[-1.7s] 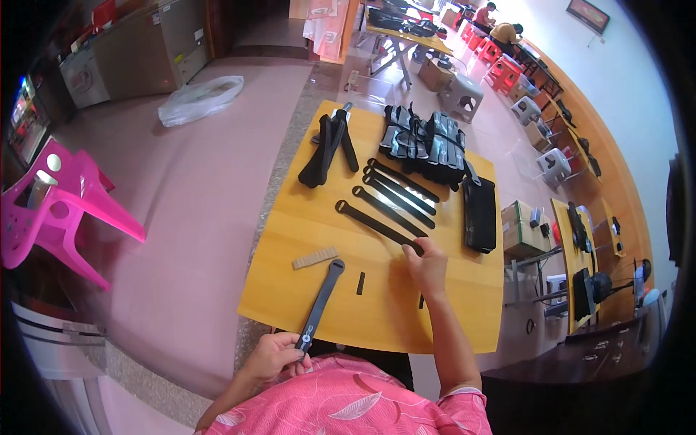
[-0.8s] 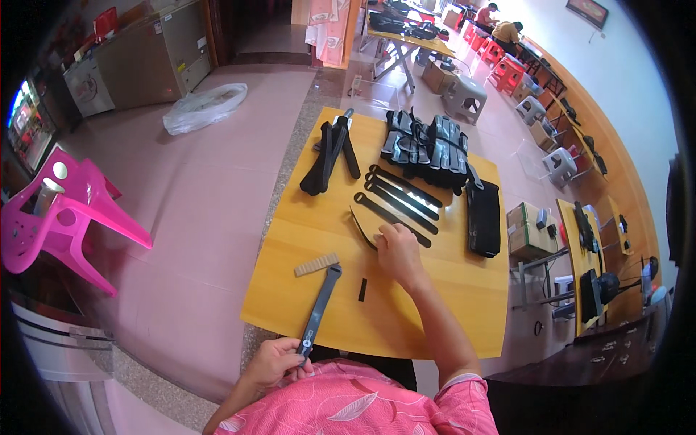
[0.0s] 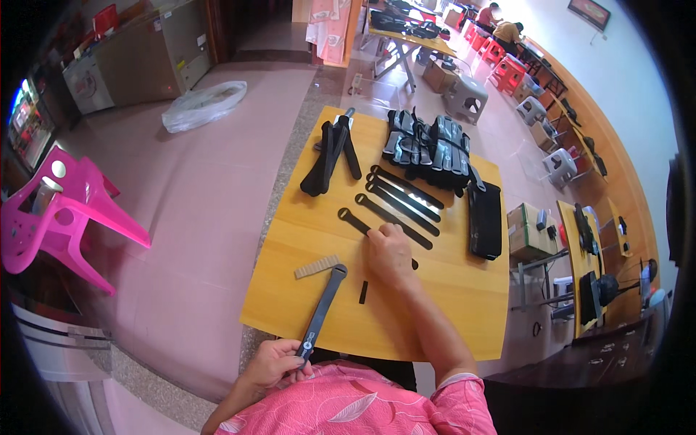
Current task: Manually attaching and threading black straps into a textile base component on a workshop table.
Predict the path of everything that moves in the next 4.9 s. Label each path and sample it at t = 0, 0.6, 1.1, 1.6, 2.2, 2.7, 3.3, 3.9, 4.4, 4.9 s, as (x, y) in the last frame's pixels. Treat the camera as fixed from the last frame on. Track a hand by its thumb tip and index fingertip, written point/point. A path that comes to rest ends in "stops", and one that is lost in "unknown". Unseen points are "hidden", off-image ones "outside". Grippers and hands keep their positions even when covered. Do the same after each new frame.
stack of black straps with logo: (323, 308) (325, 322) (314, 328) (337, 347) (357, 356) (358, 341) (356, 331) (348, 342) (352, 333) (368, 360)
black strap with loop end: (370, 233) (385, 235) stops
left hand: (300, 362)/(310, 354) (305, 360)/(316, 353) (295, 327)/(314, 314) (324, 363)/(328, 355) (349, 393)/(349, 381) (352, 393)/(354, 377) (340, 384)/(353, 366) (341, 379)/(335, 386) (326, 375)/(328, 383) (310, 382)/(303, 393)
right hand: (373, 241)/(371, 237) (342, 326)/(332, 304) (333, 343)/(330, 325) (339, 367)/(332, 358) (360, 387)/(356, 383) (360, 385)/(354, 381) (346, 387)/(350, 384) (349, 381)/(347, 382) (359, 384)/(368, 361) (533, 291)/(529, 301)

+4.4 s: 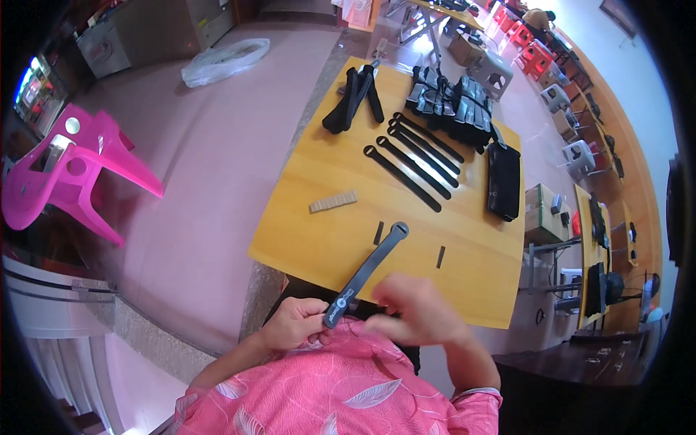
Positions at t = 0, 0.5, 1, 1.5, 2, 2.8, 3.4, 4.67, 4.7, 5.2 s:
stack of black straps with logo: (364, 273) (378, 305) (354, 273) (353, 278) (356, 279) (356, 275) (372, 277) (341, 303) (341, 303) (348, 309)
black strap with loop end: hidden (486, 275) (554, 206) (484, 200) (470, 198) (467, 200) (482, 190) (484, 196) stops
flat black rectangular pad: (503, 181) (503, 181) (503, 181) (503, 181) (503, 181) (511, 168) stops
left hand: (333, 318)/(334, 328) (315, 325)/(306, 338) (293, 304)/(300, 309) (293, 303)/(294, 311) (295, 302)/(297, 310) (299, 300)/(299, 307) (312, 302)/(317, 311) (339, 306)/(342, 300) (340, 307)/(343, 301) (348, 313)/(350, 308)
right hand: (367, 328)/(380, 302) (551, 249)/(546, 261) (572, 212)/(562, 213) (501, 231)/(495, 237) (476, 231)/(478, 236) (490, 194)/(527, 185) (481, 200)/(481, 198) (352, 308)/(346, 304) (353, 308)/(346, 305) (360, 316)/(354, 311)

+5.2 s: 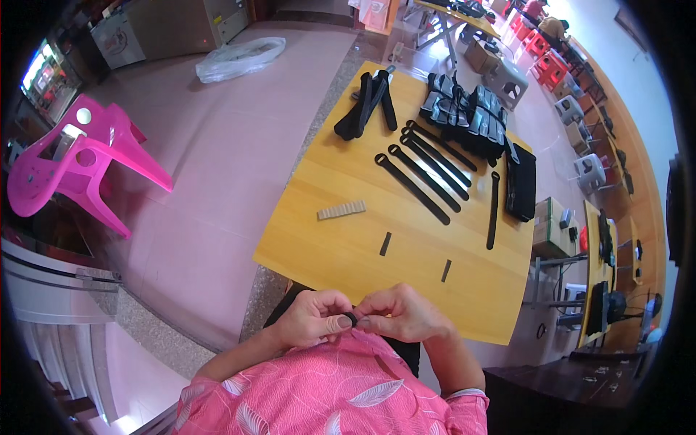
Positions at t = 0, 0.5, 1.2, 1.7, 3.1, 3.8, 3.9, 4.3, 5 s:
stack of black straps with logo: (350, 319) (353, 331) (360, 322) (337, 318) (353, 321) (359, 322) (354, 325) (349, 325) (319, 307)
left hand: (350, 323)/(352, 317) (352, 337)/(352, 330) (361, 329)/(359, 321) (333, 323)/(329, 319) (353, 329)/(361, 318) (354, 323)/(362, 318) (353, 326)/(361, 320) (343, 325)/(349, 309) (290, 309)/(305, 320)
right hand: (361, 326)/(356, 321) (366, 340)/(359, 333) (370, 323)/(364, 327) (345, 323)/(343, 327) (364, 329)/(362, 322) (364, 328)/(362, 324) (360, 330)/(357, 327) (358, 330)/(357, 329) (407, 285)/(398, 285)

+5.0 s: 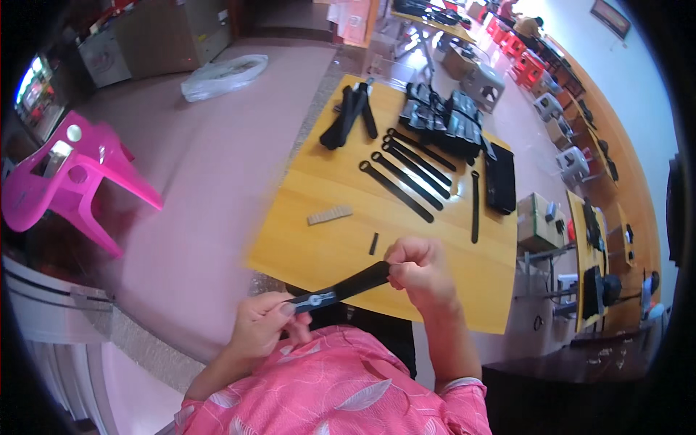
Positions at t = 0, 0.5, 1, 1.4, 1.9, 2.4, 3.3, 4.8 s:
stack of black straps with logo: (315, 301) (362, 263) (351, 283) (343, 267) (352, 265) (347, 247) (355, 243) (352, 301)
black strap with loop end: (361, 282) (495, 236) (557, 207) (512, 232) (512, 265) (501, 276) (500, 252) (496, 250)
left hand: (288, 307)/(302, 316) (319, 298)/(337, 294) (282, 296)/(294, 300) (287, 293)/(286, 295) (300, 288)/(305, 273) (308, 298)/(314, 273) (321, 297)/(326, 275) (346, 298)/(350, 302)
right hand: (395, 273)/(386, 273) (336, 311)/(342, 278) (563, 214)/(559, 206) (526, 248)/(524, 240) (510, 291)/(508, 290) (494, 295)/(494, 287) (493, 277)/(496, 280) (359, 305)/(355, 304)

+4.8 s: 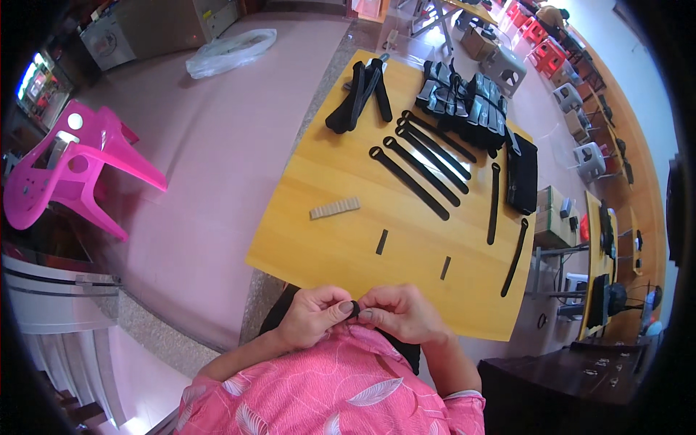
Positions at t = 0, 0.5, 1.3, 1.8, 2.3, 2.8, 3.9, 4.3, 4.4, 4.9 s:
stack of black straps with logo: (355, 309) (359, 320) (356, 314) (352, 311) (343, 319) (342, 317) (351, 331) (348, 332) (343, 333) (321, 308)
left hand: (348, 305)/(352, 308) (353, 317)/(354, 321) (351, 311)/(355, 317) (347, 308)/(346, 307) (337, 322)/(344, 318) (336, 318)/(345, 316) (343, 339)/(335, 345) (342, 334)/(337, 341) (339, 332)/(331, 342) (233, 287)/(239, 298)
right hand: (361, 315)/(357, 313) (363, 320)/(358, 317) (365, 321)/(361, 317) (364, 315)/(363, 315) (346, 327)/(349, 326) (345, 326)/(353, 324) (354, 336)/(361, 339) (358, 336)/(358, 340) (349, 339)/(352, 342) (571, 315)/(568, 312)

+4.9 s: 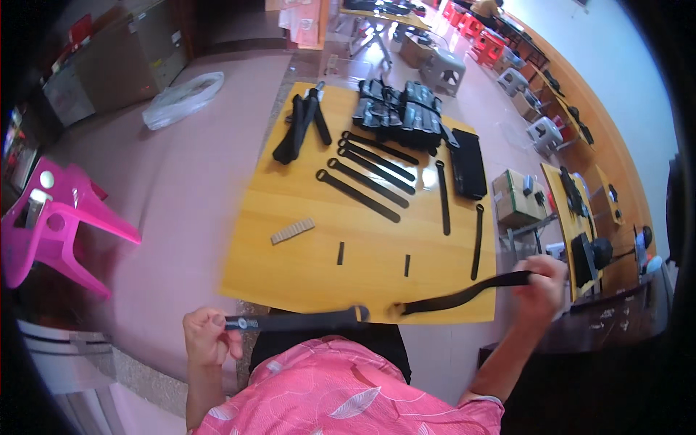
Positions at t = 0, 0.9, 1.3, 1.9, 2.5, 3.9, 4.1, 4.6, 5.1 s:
stack of black straps with logo: (297, 321) (287, 331) (304, 327) (315, 309) (331, 321) stops
black strap with loop end: (465, 296) (313, 194) (306, 199) stops
left hand: (214, 313)/(222, 324) (220, 318)/(230, 327) (241, 310)/(249, 320) (304, 304)/(304, 290) (327, 314)/(332, 311) (331, 326)/(328, 323) (330, 329)/(328, 327) (329, 323)/(329, 320) (333, 329)/(327, 331)
right hand: (540, 274)/(537, 273) (357, 208)/(355, 216) (365, 220)/(370, 237) (315, 321)/(307, 305) (339, 314)/(337, 312) (343, 324)/(339, 324) (341, 327)/(337, 326) (341, 322)/(339, 323) (345, 320)/(345, 328)

